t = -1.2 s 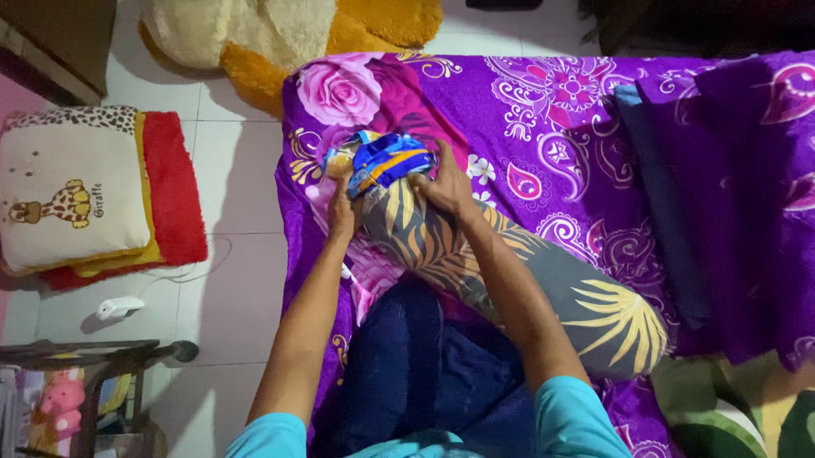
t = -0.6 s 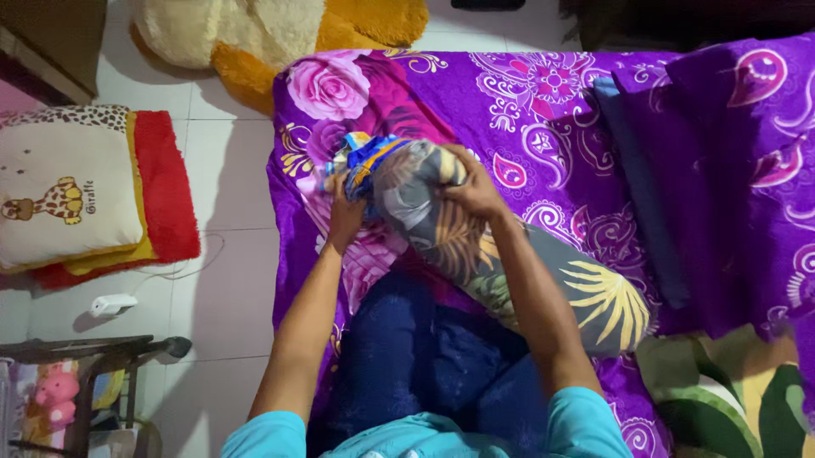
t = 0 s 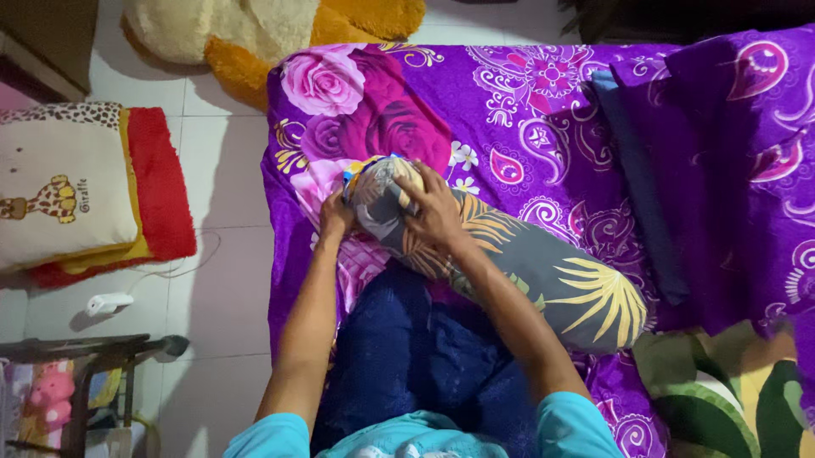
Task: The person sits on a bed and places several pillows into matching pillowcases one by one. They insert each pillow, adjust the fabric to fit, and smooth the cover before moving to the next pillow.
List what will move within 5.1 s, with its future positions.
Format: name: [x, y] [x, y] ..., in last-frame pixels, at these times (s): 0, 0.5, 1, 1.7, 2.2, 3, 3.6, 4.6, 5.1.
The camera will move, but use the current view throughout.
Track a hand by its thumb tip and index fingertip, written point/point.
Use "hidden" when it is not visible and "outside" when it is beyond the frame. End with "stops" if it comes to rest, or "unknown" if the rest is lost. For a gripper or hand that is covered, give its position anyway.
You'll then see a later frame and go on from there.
grey leaf-print bolster pillow: [499, 257] [499, 264] [501, 264] [499, 268] [503, 274] [503, 266] [521, 270] [515, 315] [513, 313]
blue floral bolster cover: [363, 170] [374, 172] [381, 170] [372, 191] [372, 201] [389, 187] [421, 203] [406, 260] [388, 266]
left hand: [351, 197]/[348, 189] [353, 193]/[358, 182] [363, 181]/[367, 174] [391, 217]/[400, 204] [370, 243]/[363, 221] [391, 206]/[391, 194] [373, 215]/[374, 185] [413, 213]/[406, 213] [422, 229]/[398, 217]
right hand: [408, 216]/[396, 172] [388, 241]/[375, 206] [398, 244]/[376, 210] [390, 219]/[394, 198] [398, 278]/[401, 240] [427, 240]/[432, 206] [495, 244]/[492, 202] [437, 307]/[456, 258] [431, 309]/[452, 264]

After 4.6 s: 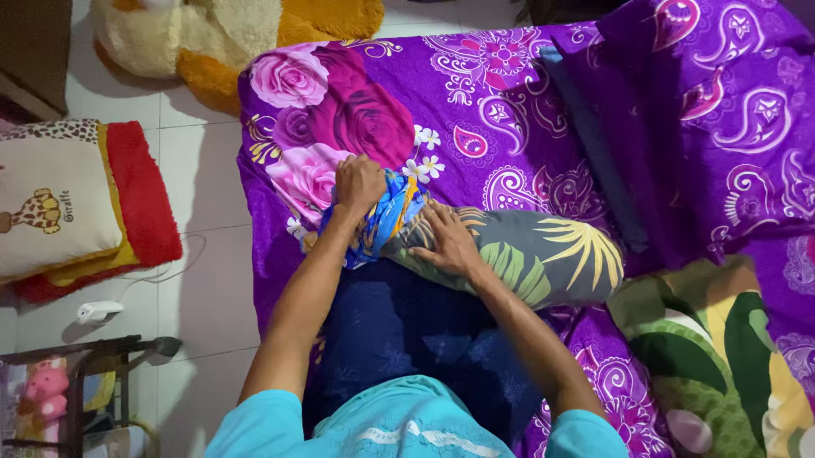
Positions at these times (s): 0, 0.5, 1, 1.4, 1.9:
blue floral bolster cover: [379, 216] [363, 223] [356, 197] [357, 197] [338, 198]
left hand: [380, 170]/[375, 173] [390, 184]/[367, 177] [415, 172]/[414, 166] [388, 166]/[383, 169] [385, 173]/[378, 174]
right hand: [412, 252]/[424, 205] [405, 252]/[419, 208] [402, 246]/[416, 214] [413, 225]/[408, 197] [386, 233]/[383, 209]

